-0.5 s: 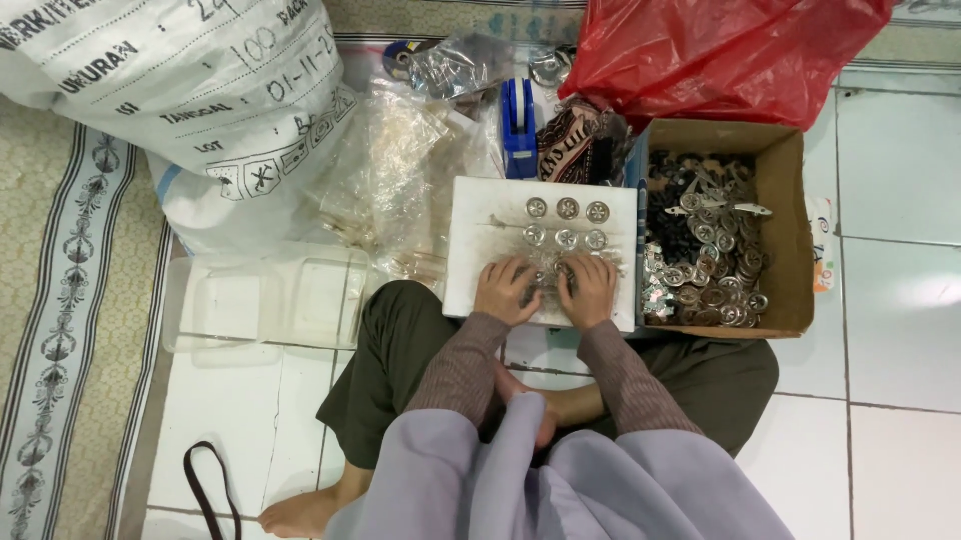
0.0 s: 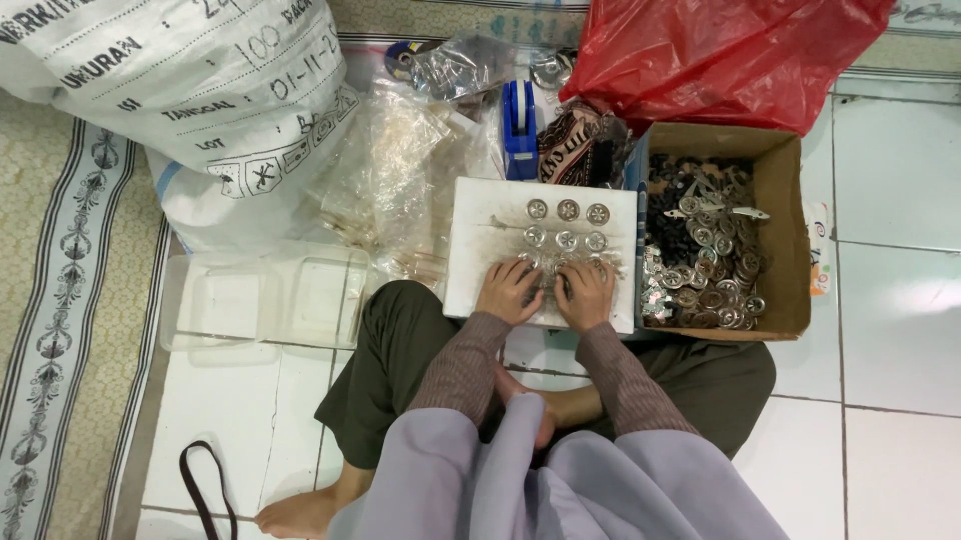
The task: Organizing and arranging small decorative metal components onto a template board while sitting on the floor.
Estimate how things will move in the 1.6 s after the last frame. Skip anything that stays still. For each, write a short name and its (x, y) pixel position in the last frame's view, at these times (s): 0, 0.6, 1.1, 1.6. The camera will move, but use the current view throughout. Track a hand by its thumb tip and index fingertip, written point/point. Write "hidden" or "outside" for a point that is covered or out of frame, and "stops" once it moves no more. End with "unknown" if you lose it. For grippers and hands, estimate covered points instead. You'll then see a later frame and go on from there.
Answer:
round silver metal ornament: hidden hidden (704, 272) (685, 266)
round silver metal ornament: (538, 274) (531, 271) (527, 256) (527, 256)
left hand: (543, 290)/(540, 269) (543, 289)/(540, 267) (696, 282)/(710, 260) (666, 282)/(673, 260)
right hand: (559, 274)/(558, 270) (573, 275)/(572, 272) (698, 280)/(706, 260) (680, 284)/(681, 264)

